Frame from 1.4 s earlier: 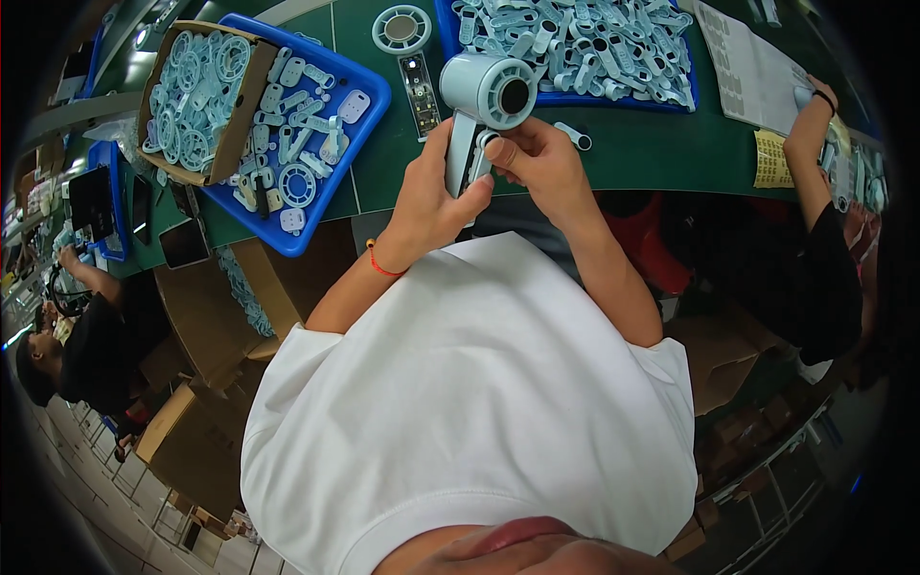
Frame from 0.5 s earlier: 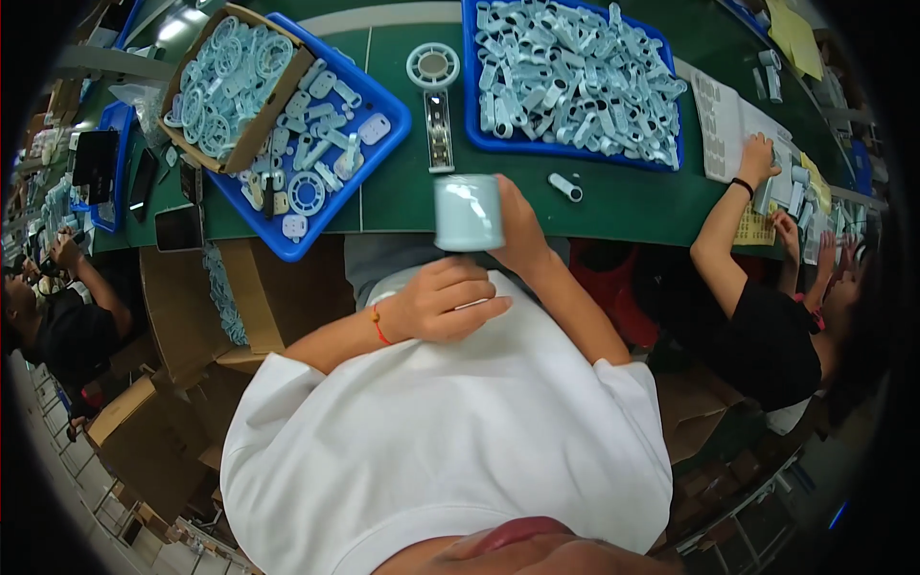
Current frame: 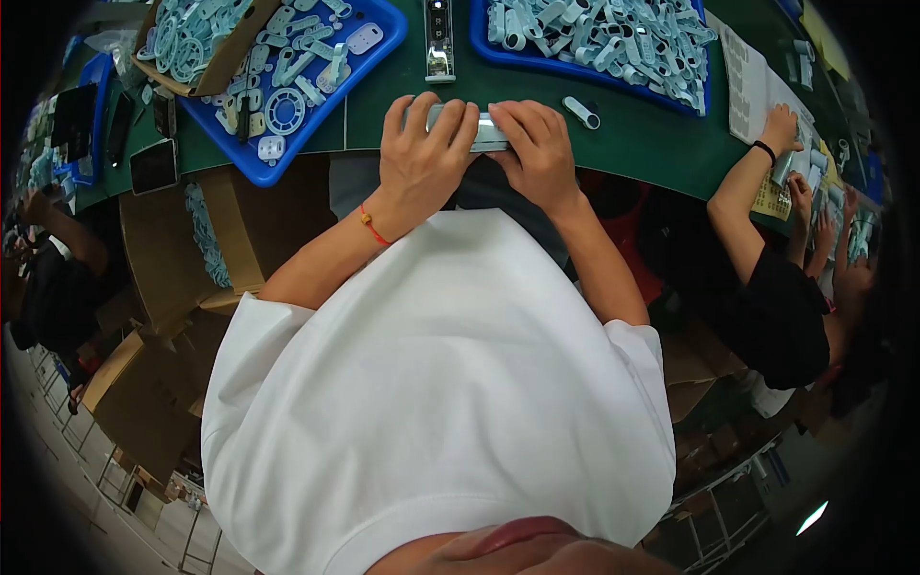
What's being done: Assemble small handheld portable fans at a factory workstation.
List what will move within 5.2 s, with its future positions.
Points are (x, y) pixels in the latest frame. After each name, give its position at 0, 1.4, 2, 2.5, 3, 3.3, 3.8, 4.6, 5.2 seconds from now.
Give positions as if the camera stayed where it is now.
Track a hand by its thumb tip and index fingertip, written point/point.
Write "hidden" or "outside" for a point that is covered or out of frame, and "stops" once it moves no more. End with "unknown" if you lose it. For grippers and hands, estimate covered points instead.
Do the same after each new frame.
light blue handheld fan: (471, 129) (464, 123) outside hidden hidden hidden hidden hidden hidden
light blue handheld fan: hidden hidden outside outside outside outside outside outside (439, 48)
left hand: (465, 147)/(471, 107) (470, 144)/(474, 109) outside unknown
right hand: (494, 150)/(491, 108) (491, 139)/(490, 106) (534, 119)/(548, 54) (604, 51)/(603, 32) outside outside (525, 41)/outside (521, 42)/outside (635, 38)/(650, 24)

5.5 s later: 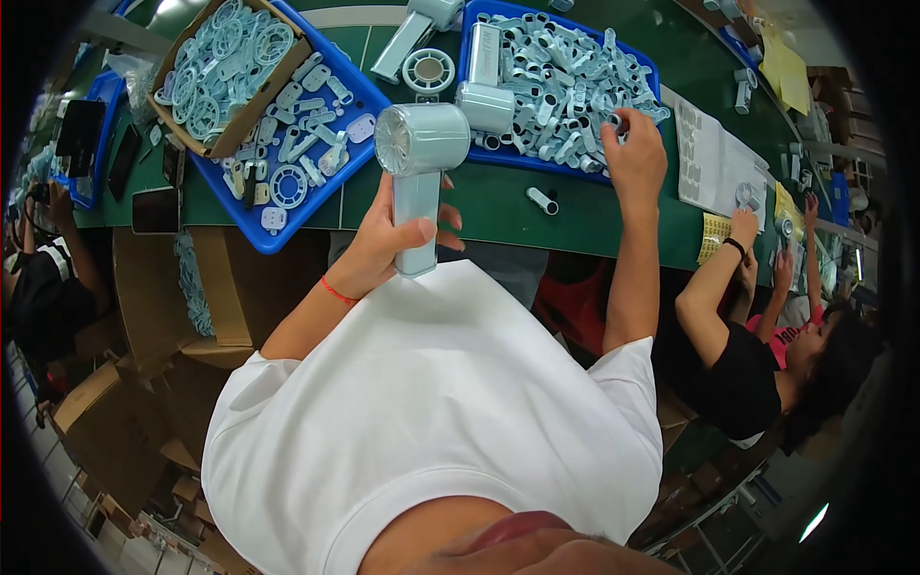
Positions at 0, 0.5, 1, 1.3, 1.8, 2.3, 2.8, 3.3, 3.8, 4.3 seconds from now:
light blue handheld fan: (420, 170) (438, 174) (465, 164) (470, 158) (470, 157) (482, 165) (530, 207) (435, 226) (447, 224) (449, 221)
small light blue handle cover: (618, 126) (511, 199) (474, 203) (472, 196) (472, 197) (474, 204) hidden hidden hidden hidden
left hand: (438, 226)/(431, 159) (438, 220)/(436, 173) (473, 230)/(435, 148) (472, 227)/(439, 143) (469, 222)/(439, 147) (470, 223)/(450, 157) (477, 245)/(483, 172) (459, 302)/(483, 302) (444, 235)/(454, 202) (446, 235)/(458, 202)
right hand: (604, 126)/(616, 113) (511, 205)/(506, 174) (470, 199)/(478, 182) (473, 197)/(481, 179) (473, 194)/(482, 182) (473, 195)/(486, 195) (483, 230)/(500, 184) (449, 222)/(451, 195) (462, 238)/(468, 198) (467, 236)/(470, 203)

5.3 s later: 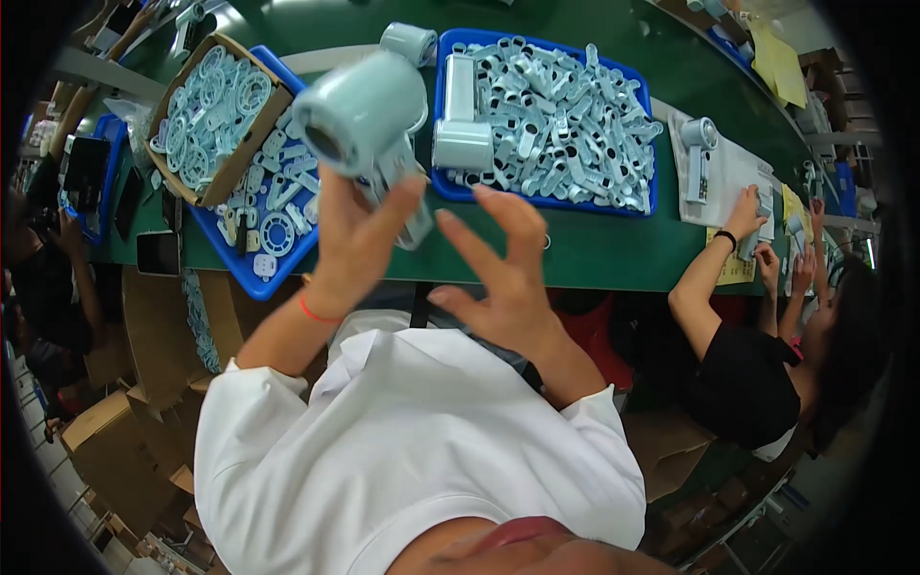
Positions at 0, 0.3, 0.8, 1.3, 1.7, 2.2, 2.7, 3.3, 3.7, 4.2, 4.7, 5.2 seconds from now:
light blue handheld fan: (369, 141) outside outside outside outside outside hidden hidden hidden hidden hidden hidden
light blue handheld fan: hidden outside outside (426, 68) (444, 62) (444, 62) (444, 62) (444, 62) hidden hidden hidden hidden
light blue handheld fan: hidden outside outside outside outside outside (375, 200) (353, 268) (404, 254) (404, 263) stops
small light blue handle cover: hidden hidden hidden hidden hidden (580, 129) (531, 186) (460, 268) (450, 261) (452, 261) (443, 266) (446, 270)
left hand: (416, 180)/(387, 120) outside outside (412, 63)/(446, 71) outside outside (326, 209)/(389, 204) (406, 264)/(409, 221) (454, 289)/(423, 212) (453, 286)/(419, 211) (450, 292)/(432, 232) (450, 297)/(423, 228)
right hand: (454, 268)/(464, 211) (563, 125)/(568, 101) (557, 138)/(558, 115) (553, 138)/(549, 113) (568, 139)/(557, 115) (573, 128)/(580, 104) (481, 256)/(459, 248) (455, 269)/(462, 235) (451, 262)/(462, 243) (448, 259)/(461, 246) (440, 261)/(454, 262) (444, 265)/(456, 267)

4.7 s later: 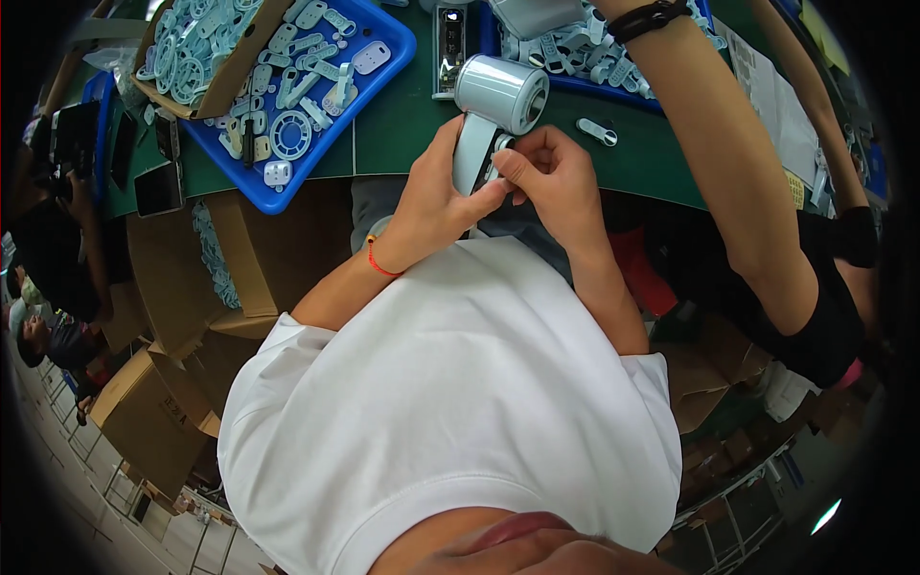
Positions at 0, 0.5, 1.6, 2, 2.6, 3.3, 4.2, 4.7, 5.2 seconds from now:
light blue handheld fan: (493, 116) (496, 115) (495, 124) (480, 122) (435, 101) (508, 110) (424, 94) (442, 80) (454, 68)
small light blue handle cover: (497, 158) (500, 163) (502, 168) (498, 167) (479, 151) hidden hidden (498, 136) (489, 118)
left hand: (505, 189)/(480, 122) (505, 195)/(471, 115) (504, 200)/(473, 112) (503, 196)/(469, 120) (479, 177)/(444, 100) (458, 173)/(451, 109) (463, 135)/(450, 121) (487, 208)/(469, 86) (482, 167)/(446, 72)
right hand: (494, 152)/(509, 155) (499, 156)/(511, 161) (505, 147)/(510, 158) (505, 149)/(507, 160) (483, 119)/(490, 141) (473, 142)/(494, 98) (456, 164)/(495, 84) (465, 170)/(486, 92) (479, 129)/(488, 101)

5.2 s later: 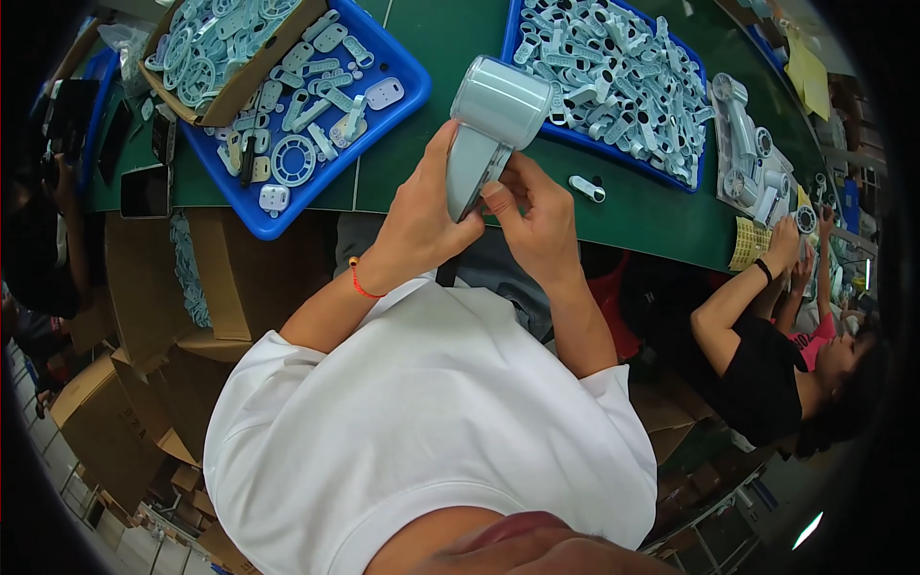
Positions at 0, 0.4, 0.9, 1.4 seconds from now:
light blue handheld fan: (490, 129) (489, 130) (482, 112) (498, 118)
small light blue handle cover: (493, 171) (496, 180) (498, 142) (510, 149)
left hand: (479, 216)/(457, 121) (495, 208)/(468, 132) (488, 198)/(459, 118) (490, 197)/(468, 116)
right hand: (484, 181)/(492, 154) (504, 145)/(497, 166) (486, 161)/(488, 125) (510, 157)/(500, 141)

